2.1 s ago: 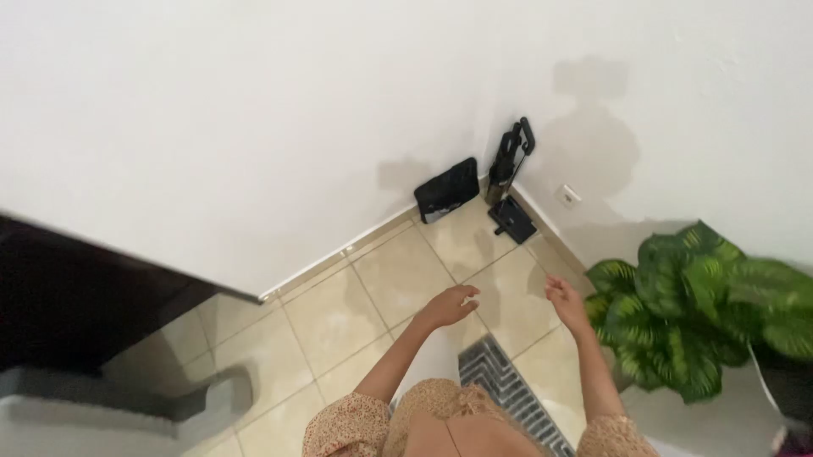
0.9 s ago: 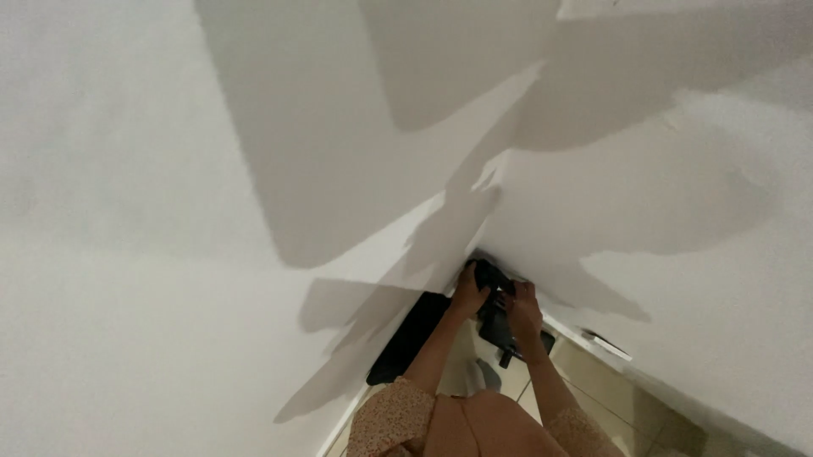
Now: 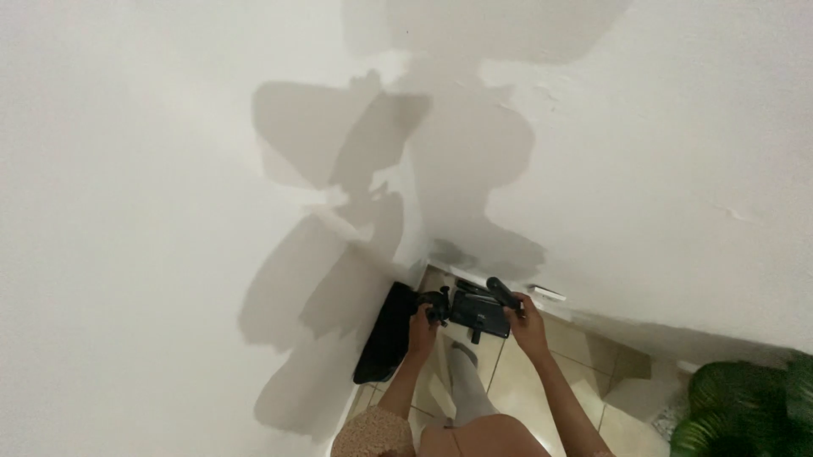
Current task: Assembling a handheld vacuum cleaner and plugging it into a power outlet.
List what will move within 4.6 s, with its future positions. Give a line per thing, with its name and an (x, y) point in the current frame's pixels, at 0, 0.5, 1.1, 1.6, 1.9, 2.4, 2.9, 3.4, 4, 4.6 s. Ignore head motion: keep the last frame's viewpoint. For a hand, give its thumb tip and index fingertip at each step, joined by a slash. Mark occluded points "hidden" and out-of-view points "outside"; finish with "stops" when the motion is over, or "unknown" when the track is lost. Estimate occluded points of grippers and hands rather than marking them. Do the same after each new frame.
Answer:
black vacuum cleaner body: (434, 306) (427, 419) outside outside outside outside outside outside outside outside
metal pole with black handle: (504, 302) outside outside outside hidden hidden hidden hidden hidden hidden
black power cord: hidden (443, 396) outside outside outside outside outside outside outside outside
left hand: (437, 322)/(430, 304) (434, 369)/(420, 342) (443, 423)/(419, 418) outside/(435, 449) outside outside/(451, 426) outside/(465, 439) outside/(474, 449) outside/(511, 430) outside
right hand: (504, 307)/(511, 295) (643, 369)/(643, 345) outside outside outside (658, 368)/(629, 389) (670, 382)/(626, 428) (570, 372)/(549, 428) outside/(723, 402) unknown

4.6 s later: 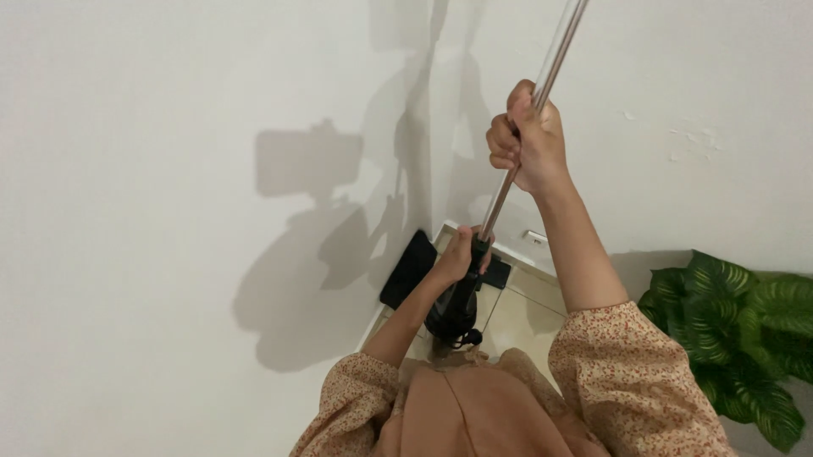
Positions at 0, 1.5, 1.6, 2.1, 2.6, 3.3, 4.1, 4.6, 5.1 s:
black vacuum cleaner body: (456, 305) (467, 307) (467, 308) (469, 311) (464, 319) (463, 306) (466, 298) (461, 301) (467, 306)
metal pole with black handle: (540, 102) (545, 114) (549, 114) (560, 114) (653, 106) (584, 123) (540, 112) (483, 129) (463, 127)
left hand: (466, 228)/(490, 247) (472, 218)/(499, 240) (474, 221)/(497, 238) (478, 227)/(499, 242) (462, 253)/(483, 264) (479, 212)/(498, 239) (483, 186)/(508, 222) (457, 210)/(479, 269) (440, 210)/(474, 268)
right hand: (528, 91)/(521, 120) (518, 120)/(516, 139) (517, 127)/(517, 145) (527, 128)/(523, 150) (629, 85)/(612, 120) (614, 40)/(598, 73) (517, 126)/(499, 115) (453, 220)/(449, 195) (453, 194)/(461, 180)

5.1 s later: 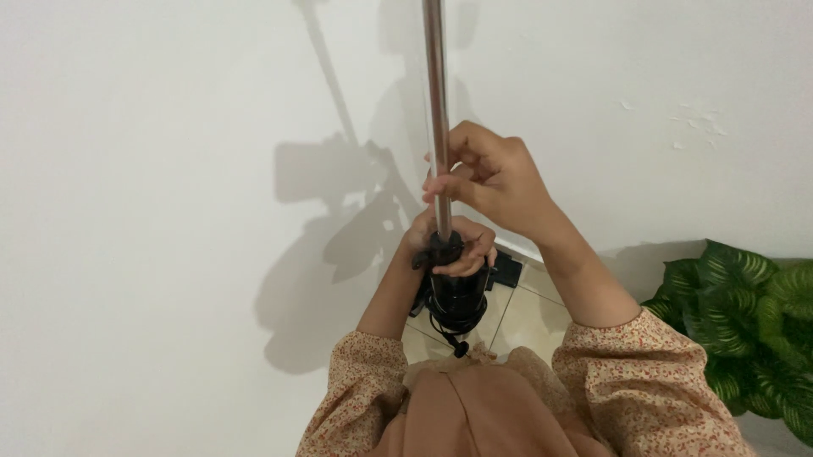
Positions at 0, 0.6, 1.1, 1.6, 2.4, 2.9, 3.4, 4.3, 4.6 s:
black vacuum cleaner body: (457, 294) (459, 295) (464, 296) (465, 298) (460, 300) (464, 305) (461, 303) (464, 288) (481, 273)
metal pole with black handle: (438, 114) (475, 124) (484, 116) (523, 114) (524, 115) (515, 110) (528, 106) (492, 86) (550, 74)
black power cord: (455, 326) (458, 327) (459, 327) (460, 327) (455, 329) (459, 335) (457, 330) (459, 324) (471, 303)
left hand: (425, 200)/(464, 257) (431, 194)/(471, 255) (466, 199)/(482, 259) (479, 218)/(497, 244) (482, 236)/(487, 259) (472, 242)/(490, 261) (481, 236)/(489, 265) (442, 218)/(480, 235) (490, 222)/(507, 204)
right hand: (432, 182)/(439, 167) (481, 124)/(446, 102) (495, 146)/(451, 121) (519, 179)/(489, 192) (463, 211)/(479, 229) (459, 229)/(472, 244) (457, 226)/(470, 238) (470, 289)/(461, 263) (493, 248)/(495, 249)

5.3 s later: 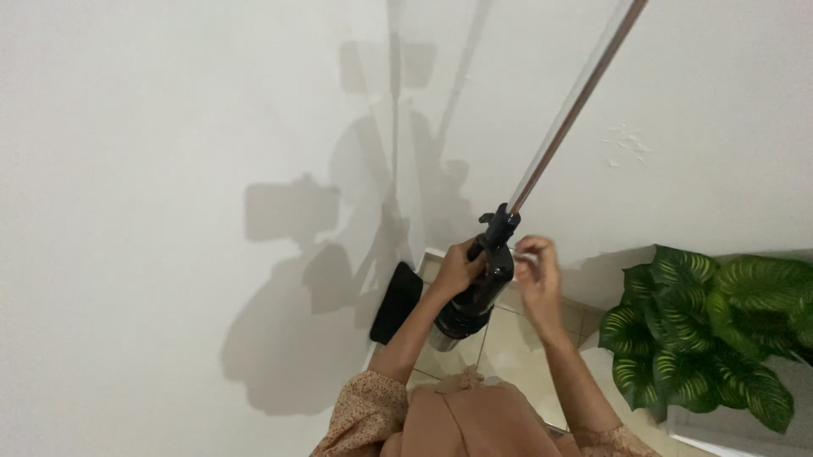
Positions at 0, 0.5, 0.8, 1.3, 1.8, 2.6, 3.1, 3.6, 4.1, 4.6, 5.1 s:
black vacuum cleaner body: (475, 292) (463, 328) (461, 336) (467, 345) (469, 351) (474, 357) (479, 355) (480, 361) (481, 361) (486, 372) (479, 371)
metal pole with black handle: (574, 107) (636, 132) (641, 133) (649, 152) (665, 183) (692, 211) (694, 210) (691, 225) (694, 230) (701, 249) (686, 240)
black power cord: (460, 322) (438, 367) (433, 373) (409, 362) (398, 361) (405, 356) (409, 353) (411, 356) (410, 353) (402, 366) (398, 367)
left hand: (489, 250)/(487, 244) (496, 289)/(497, 291) (492, 295)/(485, 303) (497, 303)/(484, 316) (506, 310)/(488, 320) (509, 326)/(493, 336) (513, 326)/(503, 335) (511, 335)/(506, 339) (514, 339)/(505, 343) (515, 344)/(500, 355) (510, 343)/(501, 351)
right hand: (520, 261)/(525, 244) (592, 169)/(574, 197) (581, 175)/(571, 202) (594, 190)/(580, 212) (611, 216)/(601, 222) (643, 250)/(626, 259) (636, 240)/(605, 264) (663, 231)/(631, 256) (645, 245)/(629, 271) (620, 268)/(605, 294) (611, 263)/(596, 288)

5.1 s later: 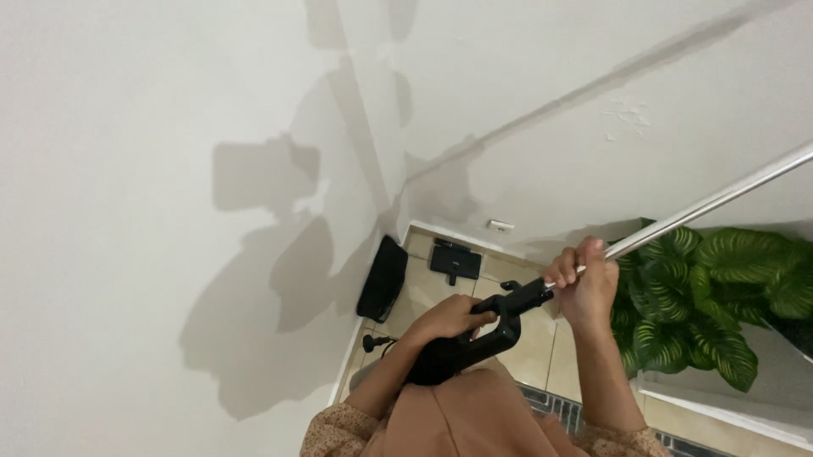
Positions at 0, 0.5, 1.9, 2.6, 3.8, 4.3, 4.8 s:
black vacuum cleaner body: (462, 345) (456, 323) (481, 276) (486, 268) (495, 258) (490, 244) (485, 261)
metal pole with black handle: (680, 218) (666, 173) (517, 102) (508, 76) (526, 65) (515, 57) (496, 63)
black power cord: (381, 344) (397, 324) (482, 304) (493, 324) (491, 301) (472, 307) (473, 327)
left hand: (494, 318)/(484, 325) (485, 296)/(474, 306) (472, 252)/(480, 243) (478, 226)/(478, 233) (489, 219)/(488, 224) (486, 211)/(478, 221) (469, 222)/(476, 227)
right hand: (602, 241)/(584, 265) (514, 269)/(511, 261) (504, 295)/(493, 286) (513, 324)/(519, 321) (506, 311)/(518, 288) (479, 306)/(485, 303) (491, 269)/(473, 269)

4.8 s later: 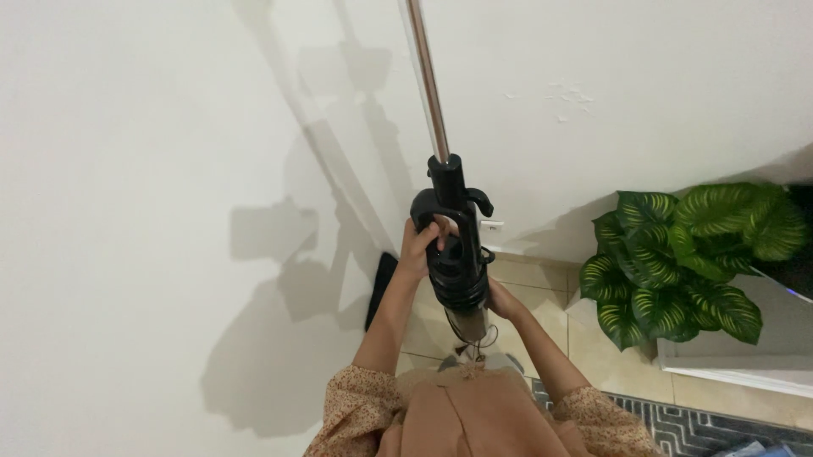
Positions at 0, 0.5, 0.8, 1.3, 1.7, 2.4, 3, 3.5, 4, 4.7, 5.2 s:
black vacuum cleaner body: (456, 258) (445, 252) (454, 251) (464, 260) (491, 244) (532, 242) (513, 248) (500, 239) (458, 216) (486, 234) (493, 250)
metal pole with black handle: (428, 79) (434, 80) (480, 80) (515, 86) (627, 60) (700, 120) (662, 69) (654, 49) (547, 28) (654, 62) (641, 76)
black power cord: (473, 330) (468, 333) (466, 333) (463, 326) (462, 331) (449, 325) (409, 319) (446, 331) (451, 317) (447, 328) (445, 335)
left hand: (433, 224)/(443, 228) (427, 220)/(430, 235) (445, 225)/(443, 231) (456, 234)/(454, 238) (466, 250)/(456, 210) (470, 284)/(458, 267) (425, 254)/(423, 258) (478, 309)/(452, 250) (450, 276)/(421, 228) (457, 293)/(437, 246) (423, 279)/(421, 267)
right hand: (479, 270)/(464, 274) (472, 294)/(474, 288) (470, 275)/(475, 242) (469, 295)/(482, 256) (479, 281)/(493, 234) (516, 281)/(525, 238) (512, 286)/(491, 228) (487, 282)/(497, 244) (476, 300)/(480, 295) (522, 200)/(525, 187) (527, 205)/(525, 211)

